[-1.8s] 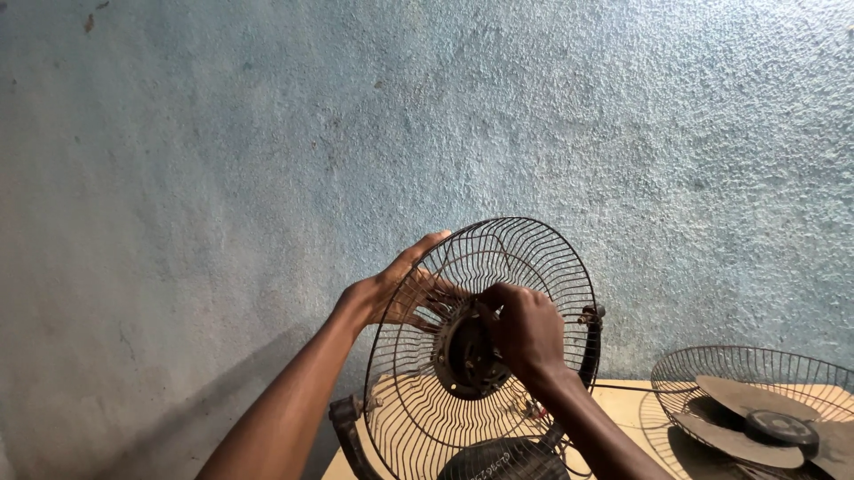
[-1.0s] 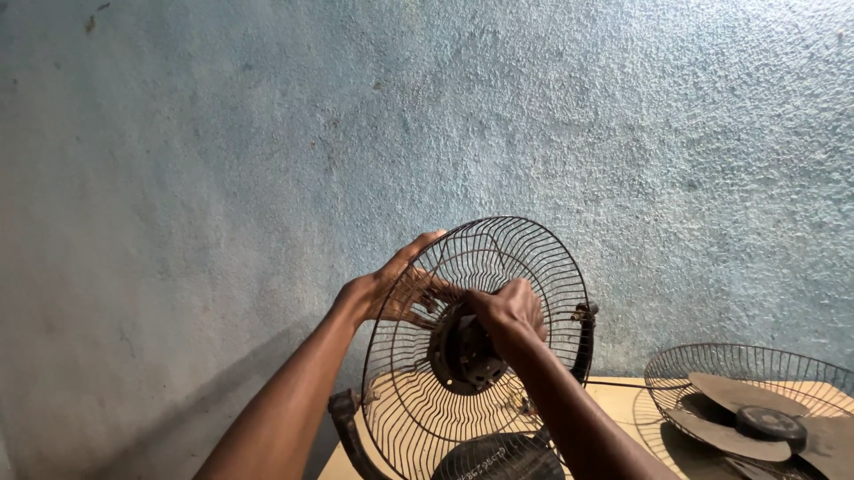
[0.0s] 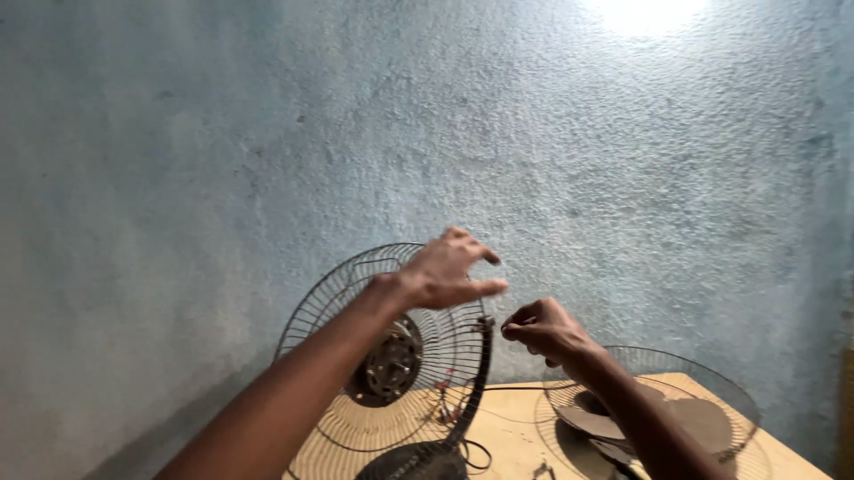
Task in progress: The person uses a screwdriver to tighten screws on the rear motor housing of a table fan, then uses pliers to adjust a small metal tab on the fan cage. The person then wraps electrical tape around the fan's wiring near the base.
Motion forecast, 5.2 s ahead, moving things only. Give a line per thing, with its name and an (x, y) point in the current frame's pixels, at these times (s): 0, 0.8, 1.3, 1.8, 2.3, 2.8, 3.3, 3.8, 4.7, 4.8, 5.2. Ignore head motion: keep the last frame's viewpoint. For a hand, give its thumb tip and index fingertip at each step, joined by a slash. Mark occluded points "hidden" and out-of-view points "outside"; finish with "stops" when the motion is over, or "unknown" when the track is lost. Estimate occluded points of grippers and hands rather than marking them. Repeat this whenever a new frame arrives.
pliers with blue and yellow handles: hidden hidden (599, 433) (524, 378) (451, 335) (442, 341) (439, 338) (441, 340) (425, 330) stops
left hand: (504, 289)/(495, 260) outside/(633, 470) (586, 444)/(594, 436) (503, 365)/(492, 367) (415, 345)/(419, 346) (426, 350)/(441, 354) (436, 349)/(439, 347) (429, 346)/(434, 348) (421, 339)/(430, 344) stops
right hand: (505, 332)/(507, 330) outside/(625, 463) (609, 449)/(623, 446) (522, 367)/(528, 385) (457, 321)/(462, 343) (437, 318)/(452, 336) (436, 315)/(447, 328) (438, 317)/(452, 333) (465, 350)/(442, 295) (462, 350)/(444, 293) (461, 345)/(459, 322)

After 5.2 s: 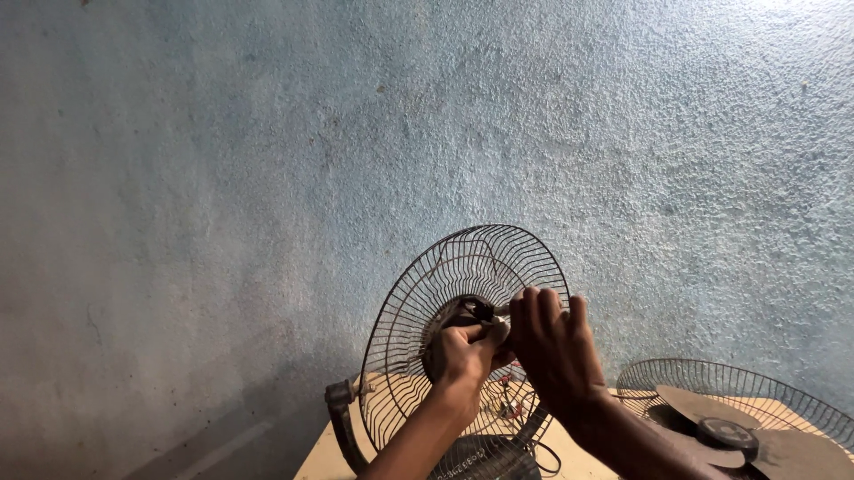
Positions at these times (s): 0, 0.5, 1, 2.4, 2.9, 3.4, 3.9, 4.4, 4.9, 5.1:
left hand: (500, 324)/(503, 333) (478, 313)/(489, 317) (448, 228)/(461, 231) (432, 242)/(429, 242) (433, 239)/(441, 271) (430, 240)/(439, 265) (435, 240)/(452, 291) (431, 246)/(426, 241) stops
right hand: (539, 336)/(541, 311) (531, 320)/(539, 315) (506, 339)/(526, 316) (537, 321)/(538, 314) (515, 336)/(525, 328) (505, 333)/(535, 340) (503, 348)/(530, 334) (528, 337)/(536, 315) (504, 327)/(535, 318) (507, 321)/(537, 321)

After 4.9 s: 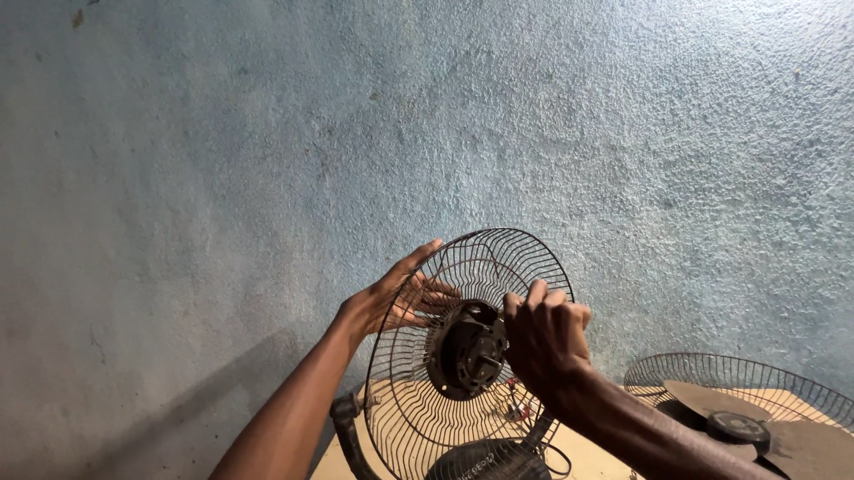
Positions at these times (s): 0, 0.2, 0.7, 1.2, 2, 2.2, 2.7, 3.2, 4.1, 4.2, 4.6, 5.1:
pliers with blue and yellow handles: (502, 319) (501, 317) (498, 329) (517, 338) (512, 341) (500, 358) (480, 362) (480, 361) hidden hidden hidden hidden
left hand: (427, 249)/(423, 247) (427, 253)/(421, 246) (429, 254)/(426, 244) (429, 241)/(450, 291) (424, 292)/(406, 295) (391, 280)/(419, 327) (399, 305)/(386, 302) (399, 308)/(388, 301) (388, 309)/(384, 286) (388, 311)/(384, 287) (392, 318)/(382, 289) (392, 316)/(390, 281)
right hand: (506, 329)/(537, 319) (509, 323)/(539, 322) (495, 345)/(530, 345) (486, 328)/(505, 354) (512, 361)/(521, 323) (509, 381)/(512, 349) (515, 384)/(509, 348) (516, 390)/(516, 356) outside outside (522, 467)/(502, 420) (440, 379)/(432, 354)

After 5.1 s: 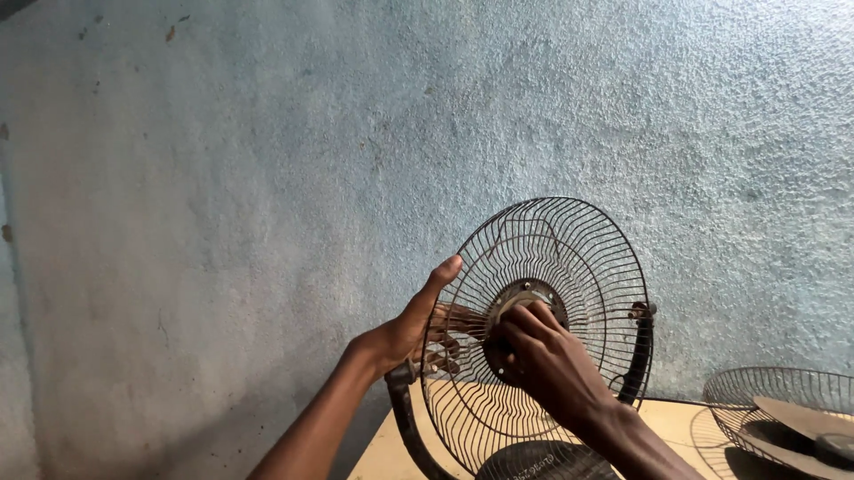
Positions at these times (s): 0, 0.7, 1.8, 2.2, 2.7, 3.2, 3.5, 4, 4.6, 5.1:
left hand: (450, 275)/(446, 256) (452, 275)/(442, 256) (450, 277)/(442, 254) (450, 277)/(444, 253) (453, 271)/(438, 255) (450, 275)/(443, 251) (451, 274)/(441, 253) (448, 272)/(439, 253) (445, 272)/(436, 253) (450, 276)/(447, 300)
right hand: (497, 362)/(489, 334) (493, 354)/(482, 330) (494, 351)/(484, 324) (494, 346)/(491, 321) (495, 354)/(490, 323) (562, 373)/(568, 359) (554, 396)/(552, 379) (535, 383)/(545, 380) (528, 380)/(534, 383) (580, 421)/(586, 427)

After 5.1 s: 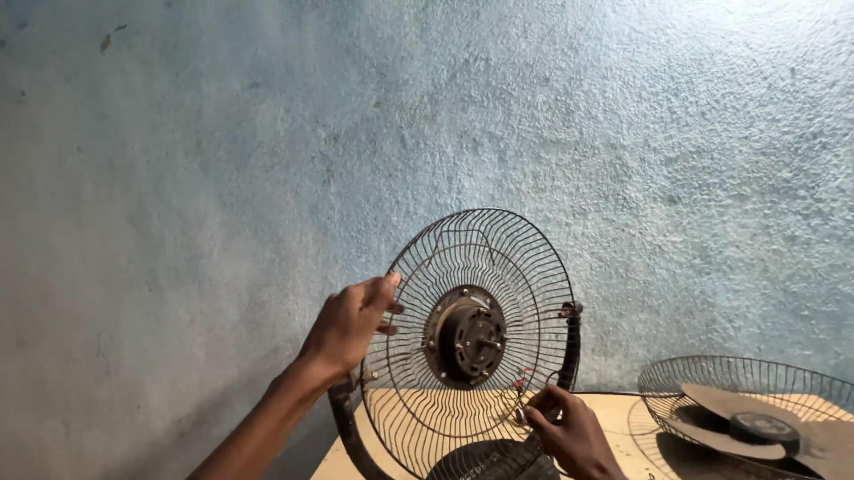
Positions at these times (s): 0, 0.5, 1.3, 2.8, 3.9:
left hand: (395, 277)/(395, 301) (366, 266)/(370, 283) (353, 261)/(374, 271) outside/(451, 435) (470, 462)/(472, 423)
right hand: (528, 409)/(534, 414) (523, 409)/(526, 384) (530, 363)/(505, 325) outside/(569, 446) outside/(550, 413)

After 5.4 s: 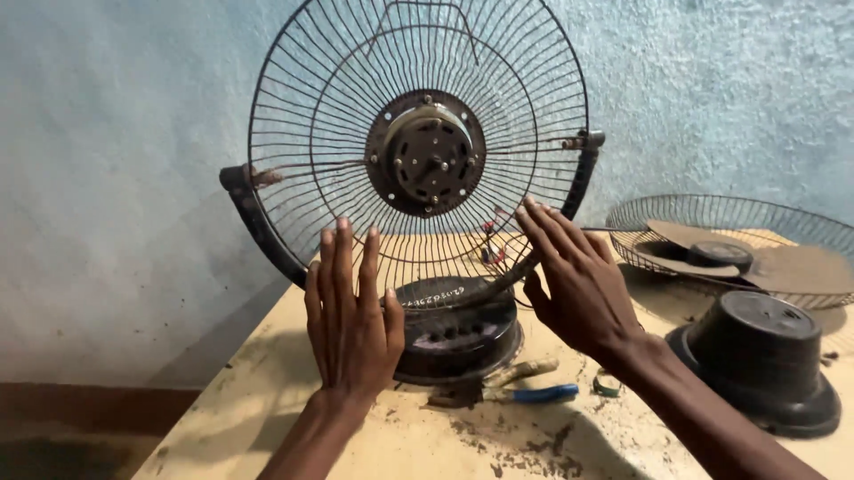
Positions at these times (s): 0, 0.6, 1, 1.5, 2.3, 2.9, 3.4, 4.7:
black table fan with wire cage: (426, 169) (426, 169) (426, 169) (387, 193) (401, 181) (420, 171) (382, 182) (396, 162)
left hand: (386, 291)/(371, 233) (382, 290)/(373, 231) (369, 287)/(366, 227) (337, 305)/(352, 245) (507, 120)/(432, 50) (440, 109)/(415, 60) (388, 111)/(395, 64) (355, 83)/(330, 98)
right hand: (529, 286)/(525, 220) (554, 294)/(563, 221) (574, 253)/(625, 206) (531, 286)/(529, 281) (519, 291)/(522, 273) (446, 332)/(445, 293) (378, 330)/(389, 280) (592, 346)/(579, 329)

